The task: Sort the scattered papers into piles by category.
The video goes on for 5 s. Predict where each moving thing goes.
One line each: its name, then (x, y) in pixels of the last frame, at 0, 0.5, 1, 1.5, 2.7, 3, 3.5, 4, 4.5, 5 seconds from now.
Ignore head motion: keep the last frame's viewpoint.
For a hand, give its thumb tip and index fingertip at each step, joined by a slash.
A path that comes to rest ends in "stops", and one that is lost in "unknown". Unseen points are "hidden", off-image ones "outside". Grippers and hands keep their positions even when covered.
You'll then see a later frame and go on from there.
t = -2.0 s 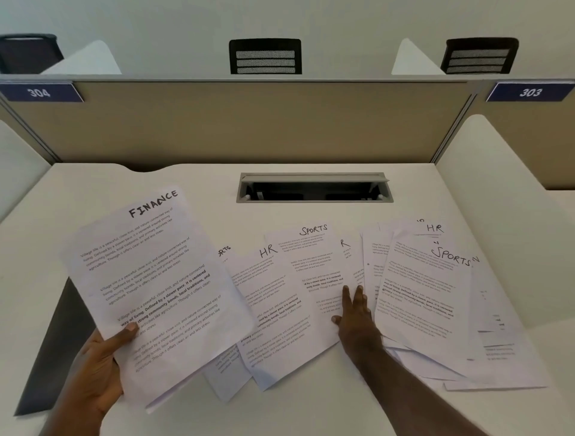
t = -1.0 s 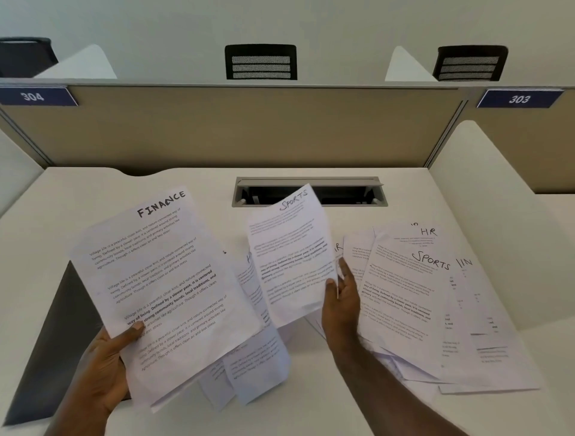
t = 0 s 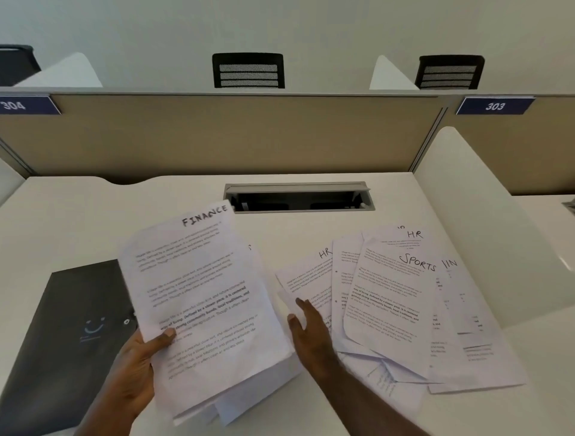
stack of FINANCE papers: (203, 310) (262, 309) (237, 314) (219, 316) (224, 314) (214, 317) (195, 308) (192, 312) (195, 313) (200, 310)
sheet headed SPORTS: (391, 306) (395, 306) (332, 280) (305, 303) (315, 284) (317, 280) (317, 280) (317, 280) hidden hidden
sheet headed SPORTS: hidden hidden (413, 316) (413, 316) (307, 304) (299, 315) (299, 315) (299, 315) hidden hidden
sheet headed HR: (400, 239) (400, 239) (400, 239) (400, 239) (400, 239) (400, 239) (418, 284) (389, 262) (312, 302) (321, 306)
left hand: (173, 334)/(175, 311) (227, 327)/(225, 303) (207, 339)/(205, 312) (191, 342)/(194, 318) (194, 342)/(198, 322) (188, 346)/(191, 324) (172, 338)/(177, 313) (168, 342)/(168, 314) (167, 343)/(170, 319) (173, 342)/(175, 314)
right hand: (289, 314)/(295, 298) (337, 335)/(365, 302) (321, 327)/(317, 311) (280, 335)/(275, 311) (283, 344)/(281, 315) (328, 311)/(341, 283) (401, 323)/(412, 303) (363, 293)/(368, 278) (279, 351)/(280, 322) (381, 322)/(402, 300)

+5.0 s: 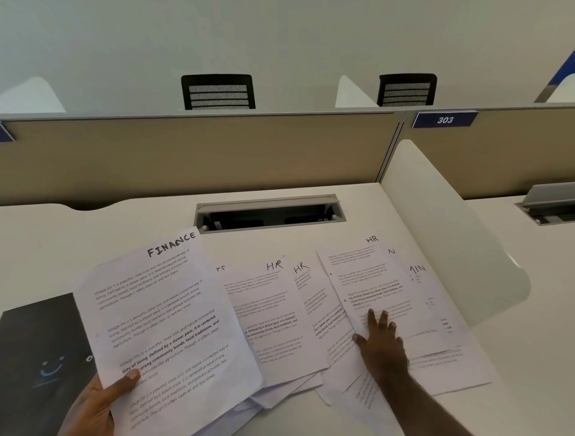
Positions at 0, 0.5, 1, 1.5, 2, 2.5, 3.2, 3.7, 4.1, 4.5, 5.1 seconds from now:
stack of FINANCE papers: (168, 338) (167, 338) (158, 343) (170, 340) (180, 341) (183, 346) (195, 343) (190, 343) stops
sheet headed HR: (374, 291) (326, 280) (303, 316) (303, 316) (303, 316) hidden hidden hidden hidden hidden hidden
sheet headed HR: (329, 319) (329, 319) (329, 319) (329, 319) (353, 355) (370, 381) (355, 375) (366, 375) (349, 367) (329, 333) hidden
sheet headed ADMIN: hidden (396, 303) (390, 302) (388, 285) (321, 296) (317, 304) (317, 304) (317, 304) (317, 304) (291, 279) (286, 307)
left hand: (139, 376)/(141, 345) (140, 378)/(138, 345) (131, 380)/(131, 355) (142, 375)/(144, 347) (153, 375)/(160, 347) (160, 378)/(162, 349) (165, 375)/(174, 347) (161, 375)/(169, 351) (158, 375)/(166, 353) (158, 377)/(162, 352) (161, 377)/(169, 352)
right hand: (356, 332)/(375, 308) (322, 322)/(320, 310) (356, 338)/(386, 310) (398, 311)/(404, 299) (307, 323)/(313, 304) (350, 403)/(358, 352) (341, 391)/(355, 359) (371, 347)/(359, 319) (345, 348)/(329, 327) (325, 307)/(313, 303) (286, 396)/(290, 346)

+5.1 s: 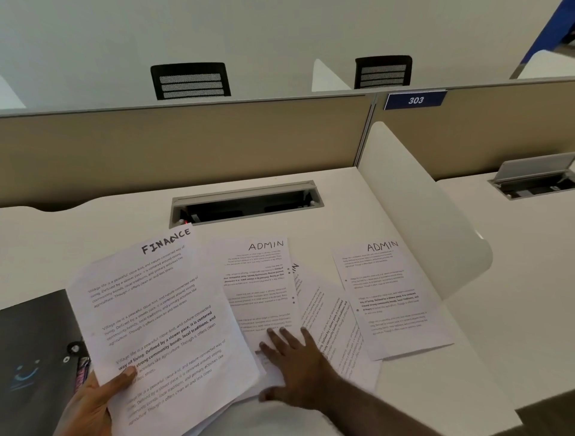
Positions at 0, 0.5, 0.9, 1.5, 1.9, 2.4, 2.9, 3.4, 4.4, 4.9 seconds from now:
stack of FINANCE papers: (164, 336) (166, 334) (160, 340) (156, 336) (171, 334) (195, 330) (203, 324) (225, 317) (238, 310) (246, 306)
sheet headed FINANCE: hidden hidden (308, 259) (317, 261) (316, 272) (313, 272) (313, 255) (319, 191) (271, 330) (246, 304)
left hand: (138, 370)/(143, 345) (140, 368)/(145, 344) (134, 374)/(138, 349) (127, 375)/(127, 348) (140, 367)/(141, 341) (167, 352)/(155, 336) (169, 351)/(163, 332) (191, 338)/(188, 318) (213, 322)/(239, 328) (218, 320)/(214, 298)
right hand: (266, 378)/(269, 330) (317, 348)/(333, 299) (324, 330)/(353, 297) (318, 335)/(346, 307) (317, 277)/(326, 259) (324, 259)/(329, 238) (322, 237)/(328, 234) (341, 156)/(348, 152) (284, 259)/(289, 255) (290, 267)/(278, 264)

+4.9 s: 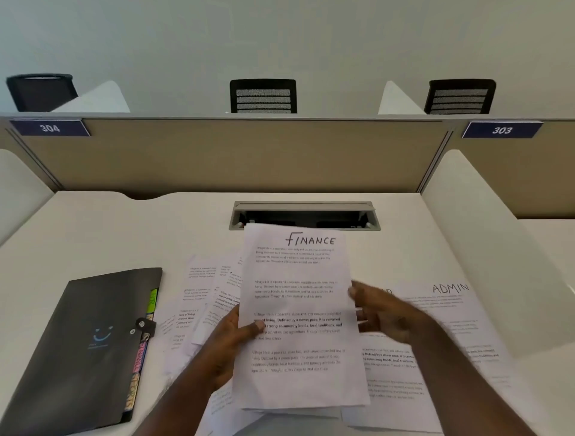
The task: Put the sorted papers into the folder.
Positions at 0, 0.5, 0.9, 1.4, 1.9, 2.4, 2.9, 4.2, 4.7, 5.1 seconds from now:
stack of FINANCE papers: (298, 320) (290, 277) (287, 298) (245, 289) (218, 312) (214, 315) (205, 316) (162, 304) (123, 304) (102, 322)
black expanding folder: (86, 347) (86, 347) (86, 347) (86, 347) (86, 347) (81, 346) (77, 337) (68, 331) stops
sheet headed FINANCE: (298, 318) (290, 277) (287, 298) (245, 289) (217, 312) (214, 315) (204, 316) (162, 304) (123, 304) (102, 322)
left hand: (271, 329)/(268, 305) (260, 297)/(261, 272) (258, 304)/(260, 287) (212, 277)/(220, 270) (138, 353)/(123, 333) (90, 331)/(104, 317) (105, 343)/(61, 299) (77, 338)/(67, 294) (71, 339)/(75, 294) (81, 330)/(76, 295)
right hand: (347, 290)/(333, 284) (316, 298)/(318, 282) (310, 312)/(315, 289) (271, 304)/(271, 296) (246, 325)/(243, 317) (241, 329)/(239, 321) (233, 327)/(230, 320) (197, 313)/(195, 305) (153, 298)/(153, 289) (106, 320)/(114, 314)

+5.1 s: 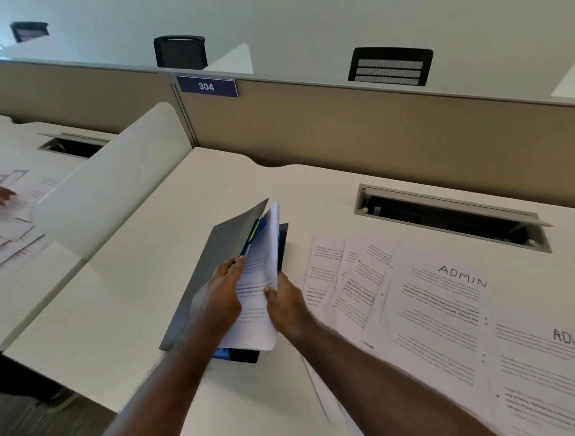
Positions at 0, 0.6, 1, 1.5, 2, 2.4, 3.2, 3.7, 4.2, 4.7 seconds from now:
sheet headed HR: hidden hidden hidden hidden hidden hidden (521, 343) (521, 343) outside outside
sheet headed ADMIN: (438, 324) (438, 324) (438, 324) (438, 324) (447, 326) (447, 324) (513, 359) outside outside (505, 368)
left hand: (240, 286)/(237, 252) (261, 297)/(250, 264) (262, 304)/(267, 275) (384, 339)/(373, 309) (411, 354)/(388, 324) (412, 341)/(396, 318) (471, 365)/(469, 359) (414, 340)/(397, 317) (417, 351)/(401, 318) (463, 369)/(463, 352)
right hand: (263, 283)/(265, 278) (250, 280)/(251, 290) (356, 325)/(347, 317) (457, 395)/(481, 364) (484, 403)/(498, 370) (495, 394)/(502, 370) (548, 404)/(545, 391) outside outside outside/(566, 410)

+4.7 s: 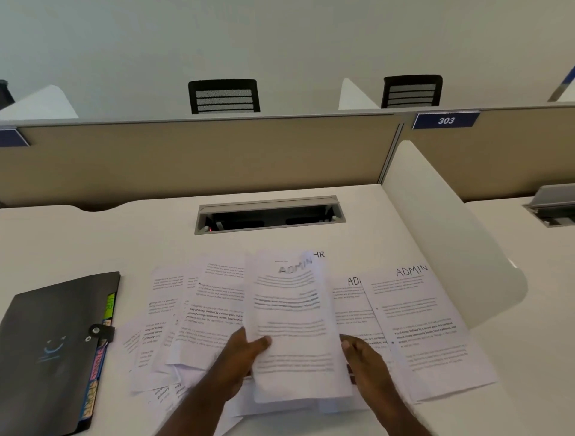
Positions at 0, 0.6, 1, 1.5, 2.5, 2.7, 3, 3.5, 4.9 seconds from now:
sheet headed ADMIN: (295, 325) (241, 325) (248, 323) (264, 338) hidden hidden hidden hidden hidden
sheet headed ADMIN: (424, 329) (424, 329) (424, 329) (424, 329) (424, 329) (424, 329) (413, 325) (388, 277) (318, 323)
sheet headed ADMIN: (361, 325) (360, 336) (394, 358) (411, 289) (272, 339) (264, 334) (260, 322) (270, 319) (351, 303)
left hand: (269, 341)/(270, 326) (223, 337)/(222, 324) (224, 338)/(224, 326) (242, 355)/(241, 341) (236, 364)/(239, 344) (229, 360)/(231, 341) (228, 351)/(226, 333) (237, 347)/(236, 327) (255, 335)/(263, 322)
right hand: (338, 341)/(337, 338) (347, 416)/(342, 368) (408, 359)/(400, 363) (478, 278)/(467, 289) (338, 356)/(342, 324) (393, 363)/(429, 332) (401, 374)/(421, 348) (399, 317)/(399, 296) (348, 348)/(343, 337)

